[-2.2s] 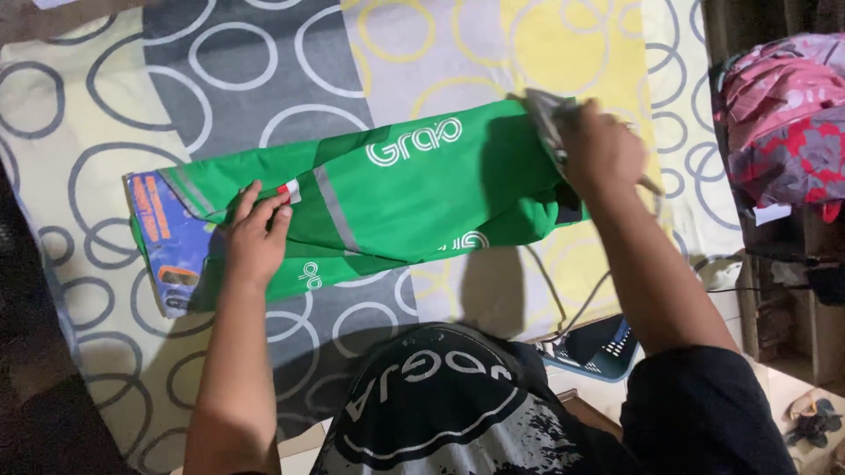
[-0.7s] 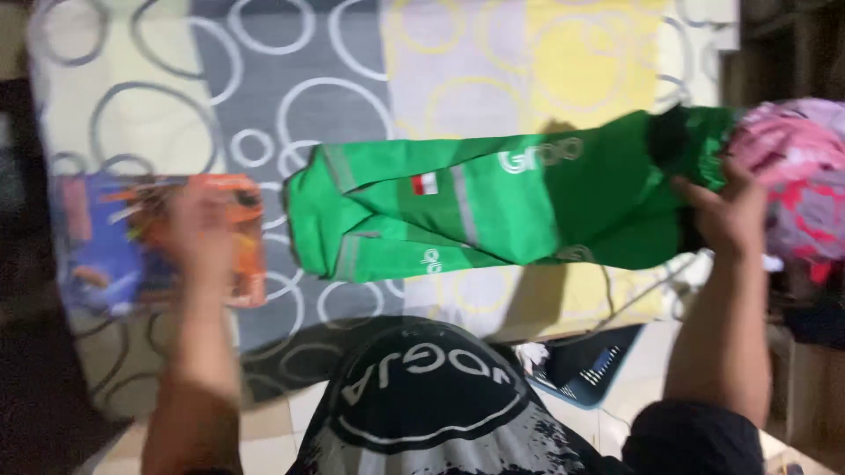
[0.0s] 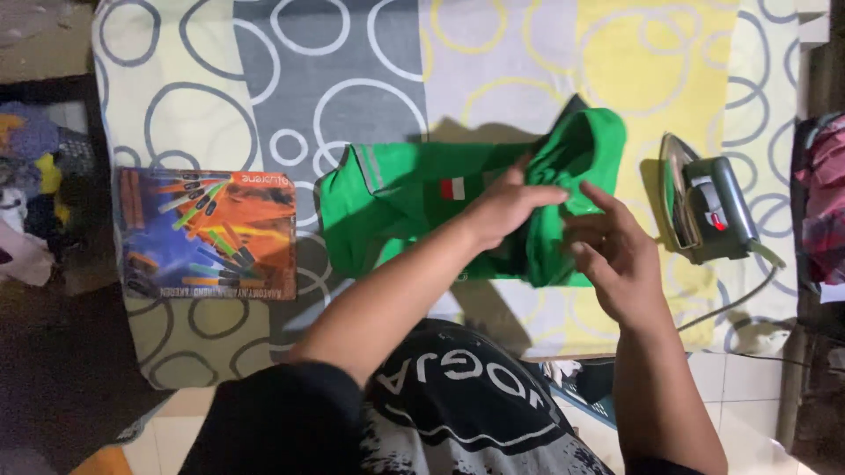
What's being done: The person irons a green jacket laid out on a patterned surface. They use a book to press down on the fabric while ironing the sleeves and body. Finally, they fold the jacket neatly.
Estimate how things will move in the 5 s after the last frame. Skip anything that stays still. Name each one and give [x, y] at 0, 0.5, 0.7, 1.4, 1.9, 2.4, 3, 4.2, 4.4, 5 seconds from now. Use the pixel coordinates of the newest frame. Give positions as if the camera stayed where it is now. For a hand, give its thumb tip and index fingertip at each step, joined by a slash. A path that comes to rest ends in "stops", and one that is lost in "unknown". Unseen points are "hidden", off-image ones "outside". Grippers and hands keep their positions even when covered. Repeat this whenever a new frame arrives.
green jacket: [462, 205] [437, 221] [420, 218] [421, 218] [428, 209] [428, 212] [434, 209] [419, 201] [408, 208] [425, 186]
clothes iron: [706, 205] [685, 195] [683, 193] [705, 214] [659, 188] [570, 178] [616, 181] [584, 167] [448, 168] [343, 155]
left hand: [566, 199]/[563, 162] [373, 234]/[365, 198] [340, 227]/[342, 201] [343, 210]/[336, 189] [342, 241]/[328, 213] [340, 167]/[342, 144] [346, 162]/[352, 143] [329, 209]/[325, 195] [368, 269]/[374, 252] [377, 277]/[381, 261]
right hand: [576, 245]/[589, 188] [698, 187]/[729, 181] [691, 172]/[722, 161] [489, 155]/[520, 147] [675, 176]/[701, 185] [582, 181]/[614, 173] [346, 265]/[339, 261] [586, 165]/[618, 166] [452, 185]/[471, 168] [318, 162]/[326, 154]

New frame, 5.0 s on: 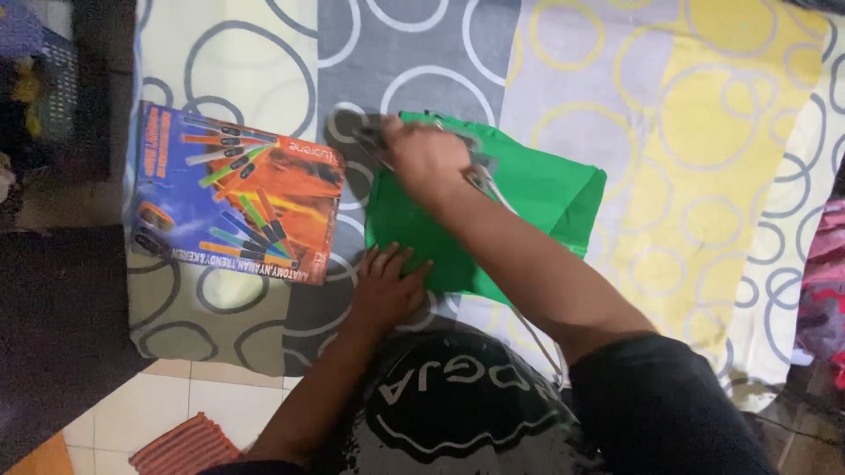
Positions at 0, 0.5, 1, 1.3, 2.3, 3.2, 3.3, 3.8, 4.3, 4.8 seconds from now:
green jacket: [495, 198] [460, 226] [473, 214] [474, 213] [493, 198] [504, 219] [505, 221] [493, 222] [484, 209] [483, 206]
clothes iron: [425, 148] [437, 144] [570, 184] [551, 179] [489, 233] [472, 262] [473, 264] [538, 303] [585, 229] [647, 253]
left hand: [422, 278]/[431, 264] [420, 281]/[430, 264] [419, 280]/[433, 266] [419, 279]/[432, 265] [413, 182]/[426, 174] [438, 193]/[442, 184] [434, 207]/[448, 177] [411, 204]/[401, 138] [422, 218]/[418, 180] [415, 208]/[409, 163]
right hand: [395, 148]/[403, 140] [440, 151]/[460, 134] [574, 186]/[593, 176] [554, 188]/[582, 175] [477, 242]/[489, 230] [440, 260]/[444, 253] [439, 263]/[441, 253] [512, 317]/[515, 312] [579, 241]/[605, 249] [643, 237]/[668, 251]

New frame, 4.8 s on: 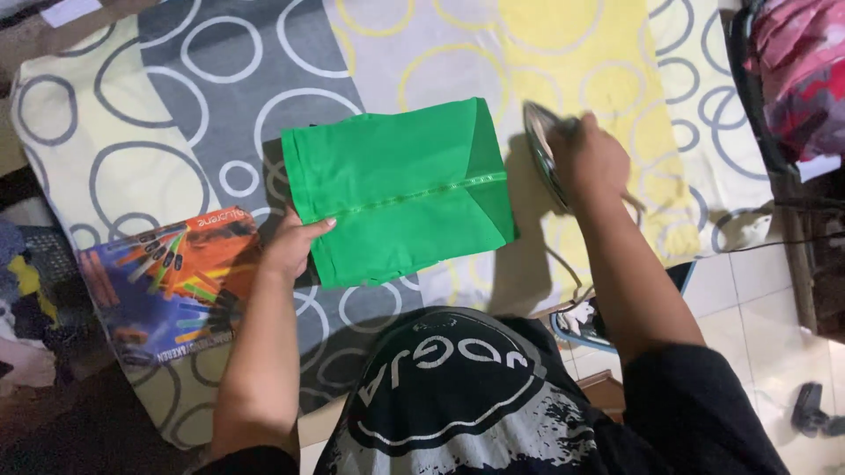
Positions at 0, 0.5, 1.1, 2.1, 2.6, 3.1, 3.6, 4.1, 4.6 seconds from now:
green jacket: [399, 193] [384, 185] [389, 192] [387, 186] [391, 182] [403, 69] [395, 186] [377, 201] [372, 201]
clothes iron: [554, 152] [466, 208] [451, 227] [419, 238] [595, 211] [611, 199] [619, 209] stops
left hand: [334, 228]/[310, 193] [324, 221]/[299, 186] [326, 221]/[305, 193] [320, 223]/[303, 194] [312, 204]/[297, 174] [381, 164]/[414, 123] [360, 280]/[367, 263] [330, 243]/[332, 244] [326, 249]/[328, 247]
right hand: [549, 138]/[580, 138] [452, 227]/[461, 217] [449, 234]/[449, 227] [405, 266]/[399, 250] [587, 213]/[614, 209] [610, 181]/[638, 194] [548, 204]/[564, 178] [450, 199]/[458, 202] [465, 258]/[446, 231]

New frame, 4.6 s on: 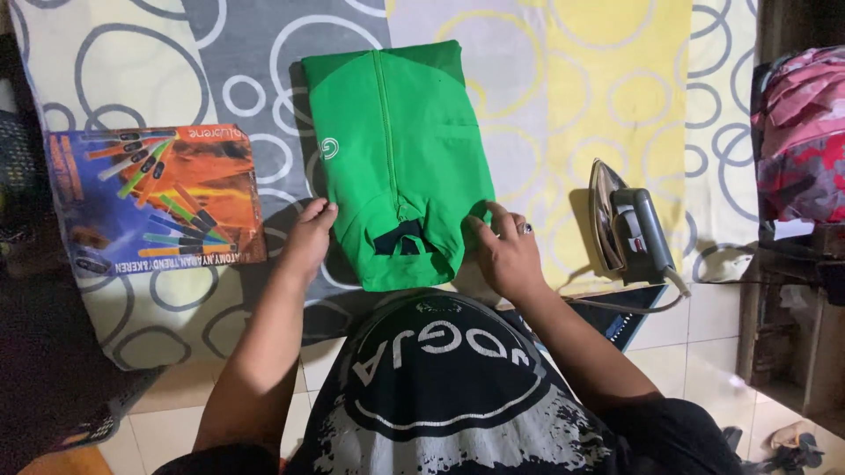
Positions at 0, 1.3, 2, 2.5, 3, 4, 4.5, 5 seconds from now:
green jacket: [399, 164] [404, 164] [408, 175] [399, 174] [396, 183] [396, 172] [404, 183] [397, 180]
clothes iron: [629, 227] [629, 227] [629, 227] [627, 219] [387, 133] [437, 104] [455, 49] [427, 106]
left hand: [336, 203]/[336, 201] [342, 210]/[346, 209] [364, 221]/[353, 234] [348, 241]/[345, 252] [347, 245]/[352, 256] [347, 257]/[345, 269] [341, 257]/[346, 265] [338, 252]/[333, 260]
right hand: [480, 244]/[469, 213] [480, 200]/[478, 206] [494, 186]/[500, 188] [629, 206]/[648, 216] [352, 138]/[366, 137] [429, 103]/[464, 99] [446, 45]/[484, 35] [437, 108]/[454, 103]

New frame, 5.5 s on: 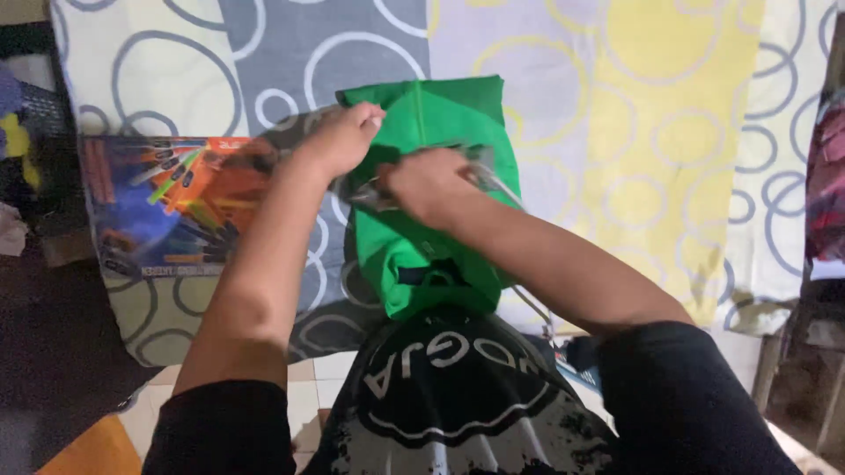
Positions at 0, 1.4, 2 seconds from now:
green jacket: [429, 211] [422, 175] [416, 189]
clothes iron: [416, 178] [662, 136] [643, 164]
left hand: [373, 122]/[381, 117] [369, 209]/[346, 186] [375, 219]/[358, 207]
right hand: [398, 194]/[412, 198] [624, 153]/[643, 154] [472, 214]/[485, 205]

